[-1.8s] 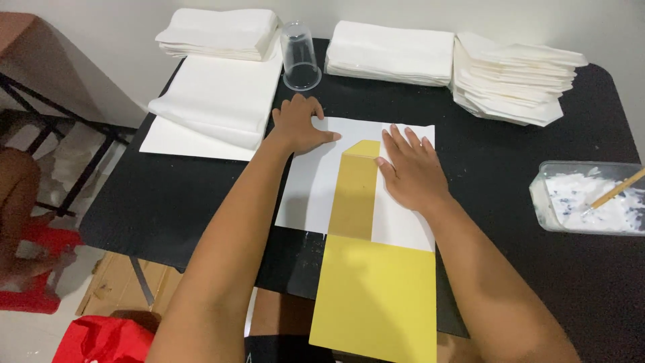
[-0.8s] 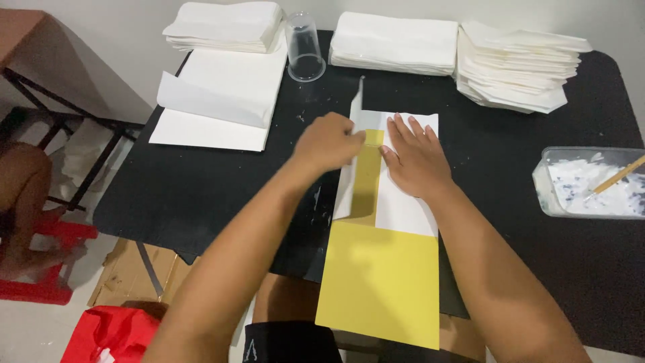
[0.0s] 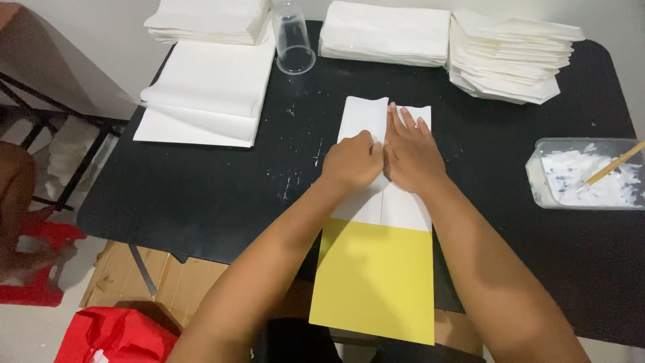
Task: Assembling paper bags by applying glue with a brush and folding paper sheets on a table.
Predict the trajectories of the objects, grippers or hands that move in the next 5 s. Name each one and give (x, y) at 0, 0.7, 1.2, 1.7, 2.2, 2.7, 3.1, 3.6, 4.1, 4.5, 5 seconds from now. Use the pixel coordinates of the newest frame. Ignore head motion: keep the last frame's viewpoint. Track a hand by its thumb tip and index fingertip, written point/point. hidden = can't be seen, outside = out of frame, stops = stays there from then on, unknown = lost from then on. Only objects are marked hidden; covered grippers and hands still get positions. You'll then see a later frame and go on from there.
white paper sheet: (384, 163) (383, 163) (383, 163) (380, 162) (388, 163) (396, 165) (394, 165) (386, 164) (386, 160) (388, 152) (452, 166)
yellow cardboard template: (377, 231) (377, 231) (377, 231) (377, 231) (385, 234) (402, 236) (393, 236) (388, 232) (388, 229) (389, 226) (451, 259)
left hand: (378, 145)/(372, 152) (399, 187)/(394, 161) (396, 192)/(393, 180) (393, 183)/(393, 158) (404, 188)/(403, 154) (431, 192)/(423, 155) (387, 200)/(359, 148) (343, 208)/(330, 193) (348, 202)/(326, 186) (351, 206)/(329, 187) (414, 189)/(409, 163)
right hand: (385, 140)/(386, 112) (386, 136)/(378, 121) (331, 136)/(338, 128) (348, 92)/(359, 80) (425, 308)/(435, 346) (445, 328)/(438, 305) (433, 323)/(430, 300) (438, 223)/(449, 228) (434, 219)/(431, 225) (434, 214)/(424, 214) (513, 249)/(497, 238)

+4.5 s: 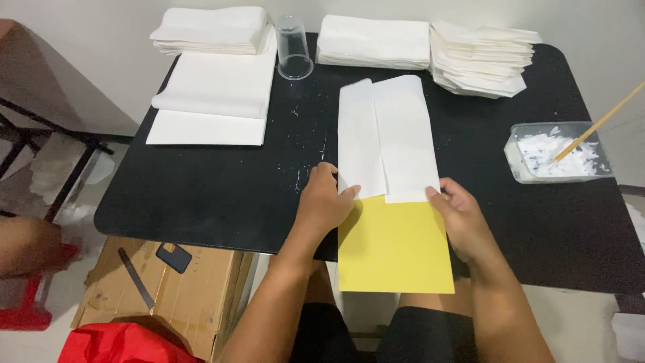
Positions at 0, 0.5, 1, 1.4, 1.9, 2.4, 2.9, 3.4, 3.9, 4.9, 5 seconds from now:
white paper sheet: (386, 139) (441, 147) (478, 161) (470, 164) (442, 172) (441, 168) (439, 170) (460, 156) (464, 161) (452, 165) (450, 167)
yellow cardboard template: (390, 205) (447, 228) (472, 236) (468, 238) (450, 238) (444, 236) (434, 237) (458, 234) (459, 235) (449, 238) (448, 239)
left hand: (357, 188)/(334, 174) (412, 168)/(404, 148) (448, 180)/(422, 143) (448, 214)/(451, 168) (436, 212)/(439, 174) (439, 224)/(446, 191) (446, 193)/(429, 176) (460, 183)/(394, 141) (462, 183)/(410, 150) (452, 187)/(404, 147) (450, 191)/(400, 144)
right hand: (429, 189)/(420, 192) (498, 213)/(483, 207) (521, 227)/(523, 211) (499, 228)/(516, 197) (467, 229)/(479, 199) (455, 240)/(459, 209) (476, 293)/(490, 310) (510, 302)/(506, 295) (507, 303)/(505, 297) (484, 286)/(519, 255) (479, 276)/(507, 234)

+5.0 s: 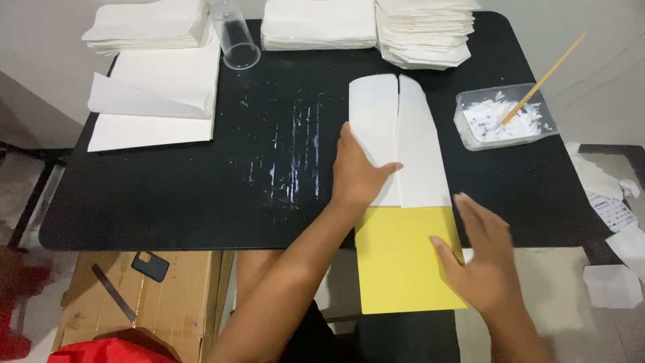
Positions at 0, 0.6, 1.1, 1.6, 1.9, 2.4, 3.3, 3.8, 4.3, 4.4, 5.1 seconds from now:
left hand: (400, 165)/(349, 124) (406, 214)/(385, 174) (395, 219)/(386, 193) (384, 211)/(375, 176) (375, 211)/(372, 181) (365, 212)/(365, 178) (384, 169)/(384, 149) (405, 161)/(397, 130) (404, 149)/(386, 123) (396, 138)/(375, 116) (362, 128)/(360, 135)
right hand: (435, 245)/(456, 201) (427, 235)/(420, 208) (423, 235)/(425, 201) (415, 232)/(408, 205) (414, 231)/(408, 206) (414, 228)/(408, 204) (423, 94)/(417, 78) (412, 100)/(404, 85) (410, 99)/(403, 83) (409, 100)/(402, 85) (378, 121)/(377, 104)

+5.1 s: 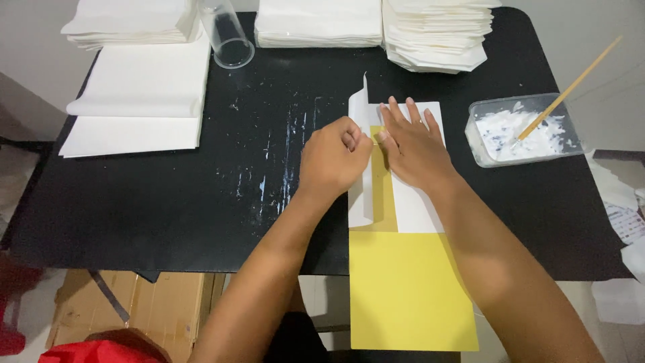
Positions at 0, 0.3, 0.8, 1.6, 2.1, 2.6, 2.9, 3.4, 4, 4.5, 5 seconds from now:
white paper sheet: (397, 165) (396, 165) (398, 162) (398, 162) (399, 162) (400, 156) (401, 155) (399, 151) stops
left hand: (362, 142)/(360, 149) (377, 144)/(376, 151) (394, 160)/(395, 166) (376, 246)/(343, 196) (371, 310)/(349, 278) (360, 296)/(339, 249) (359, 247)/(347, 211) (370, 221)/(372, 203) (392, 234)/(390, 206) (392, 228)/(395, 192) (393, 215)/(392, 177)
right hand: (381, 132)/(380, 111) (383, 133)/(380, 112) (412, 113)/(400, 111) (389, 124)/(393, 140) (382, 141)/(409, 153) (390, 140)/(393, 148) (392, 136)/(390, 140) (398, 116)/(393, 108) (407, 127)/(405, 103) (422, 114)/(412, 99) (405, 189)/(410, 163)

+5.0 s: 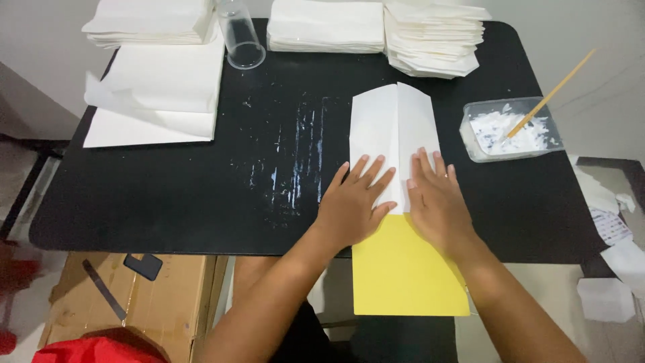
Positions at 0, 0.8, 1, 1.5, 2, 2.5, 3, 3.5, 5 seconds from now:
white paper sheet: (397, 148) (395, 151) (394, 156) (392, 165) stops
left hand: (395, 203)/(394, 169) (381, 113)/(369, 91) (383, 101)/(378, 97) (383, 106)/(372, 107) (390, 106)/(387, 98) (406, 165)/(405, 139) (402, 181)/(398, 154) (410, 170)/(400, 146) (383, 302)/(382, 231)
right hand: (406, 180)/(410, 158) (385, 195)/(400, 164) (386, 197)/(398, 165) (388, 199)/(397, 165) (393, 194)/(397, 164) (401, 193)/(403, 165) (341, 134)/(343, 120) (378, 105)/(375, 87) (393, 164)/(394, 151)

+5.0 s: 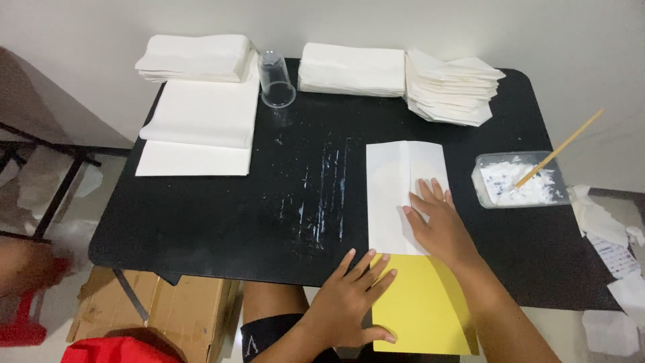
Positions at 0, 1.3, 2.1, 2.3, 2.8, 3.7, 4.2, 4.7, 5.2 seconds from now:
white paper sheet: (408, 198) (396, 202) (415, 197) stops
wooden glue brush: (557, 151) (557, 151) (634, 138) (633, 140) (622, 156) (435, 154) (383, 183) (386, 178) (381, 174)
left hand: (396, 339)/(396, 272) (393, 271)/(383, 245) (390, 268)/(385, 242) (389, 268)/(384, 242) (388, 266)/(383, 242) (425, 271)/(406, 227) stops
right hand: (407, 207)/(409, 192) (458, 150)/(444, 151) outside (628, 141)/(623, 143) (628, 154)/(628, 154) (436, 144)/(440, 143) (379, 178)/(381, 177) (381, 172)/(386, 170) (376, 168)/(379, 168)

